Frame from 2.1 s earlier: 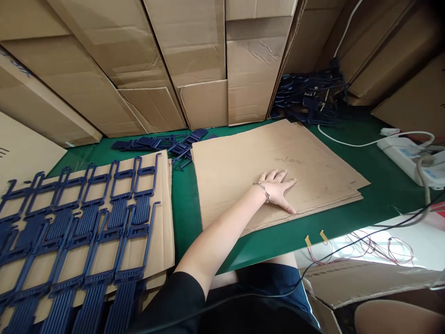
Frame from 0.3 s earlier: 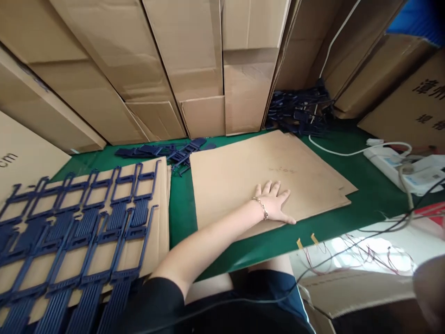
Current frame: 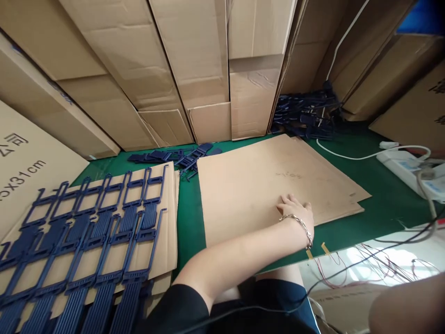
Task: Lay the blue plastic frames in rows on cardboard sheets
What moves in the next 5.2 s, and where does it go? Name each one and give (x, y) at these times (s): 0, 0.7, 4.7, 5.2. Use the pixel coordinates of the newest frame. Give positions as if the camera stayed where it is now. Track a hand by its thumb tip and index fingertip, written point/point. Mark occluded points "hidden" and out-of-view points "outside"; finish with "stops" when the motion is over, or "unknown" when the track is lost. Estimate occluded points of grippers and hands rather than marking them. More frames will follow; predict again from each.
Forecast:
large cardboard sheet: (273, 188) (302, 122) (278, 196) (278, 196)
left hand: (308, 229)/(307, 204) (325, 115)/(315, 126) (313, 242)/(297, 200) (302, 211)/(293, 194)

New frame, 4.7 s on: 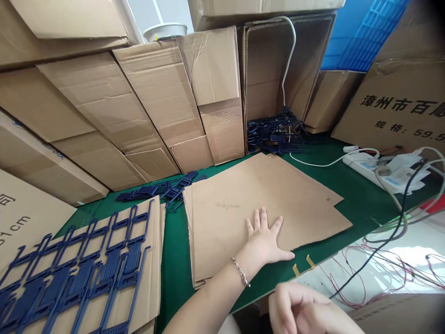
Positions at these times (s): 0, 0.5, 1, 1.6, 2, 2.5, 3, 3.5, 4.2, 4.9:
blue plastic frame: (181, 186) (181, 186) (181, 186) (181, 186) (181, 186) (188, 180) (200, 173) (233, 203) (224, 202) (224, 201)
left hand: (300, 261)/(281, 217) (285, 229)/(275, 212) (283, 232)/(272, 211) (284, 232)/(273, 210) stops
right hand: (295, 331)/outside (229, 188)/(227, 190) (181, 220)/(168, 194) (174, 197)/(167, 191) (176, 191)/(169, 186) (176, 186)/(177, 183) (205, 166)/(202, 163) (238, 191)/(236, 190) (224, 210)/(225, 198) (225, 208)/(226, 202)

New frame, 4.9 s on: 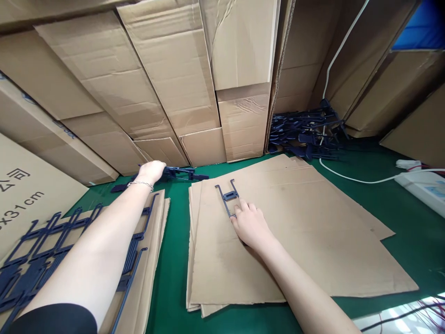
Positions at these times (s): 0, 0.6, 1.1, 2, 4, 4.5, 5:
bunch of blue plastic frames: (167, 173) (145, 178) (151, 181) (155, 181) (156, 180) (155, 177) (155, 173)
left hand: (160, 169)/(164, 170) (123, 175)/(128, 174) (137, 193)/(143, 171) (144, 189)/(150, 176) (146, 189)/(149, 181) unknown
right hand: (234, 216)/(236, 208) (234, 217)/(236, 208) (234, 217)/(235, 209) (233, 217)/(234, 211) (228, 218)/(227, 217) stops

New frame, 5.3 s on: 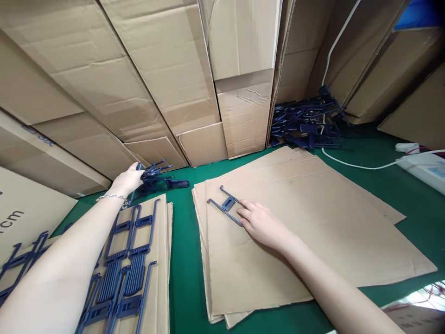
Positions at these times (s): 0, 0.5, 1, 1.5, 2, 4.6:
bunch of blue plastic frames: (152, 176) (154, 165) (175, 170) (179, 155) (207, 132) (265, 194)
blue plastic frame: hidden hidden (117, 202) (117, 202) hidden (143, 175)
left hand: (144, 180)/(145, 176) (143, 170)/(143, 160) (161, 175)/(167, 169) (169, 161)/(173, 152) (200, 141)/(199, 134) (135, 178)/(138, 178)
right hand: (243, 217)/(238, 216) (243, 217)/(237, 217) (241, 218)/(236, 215) (240, 226)/(234, 207) (243, 205)/(250, 173) (274, 175)/(272, 176)

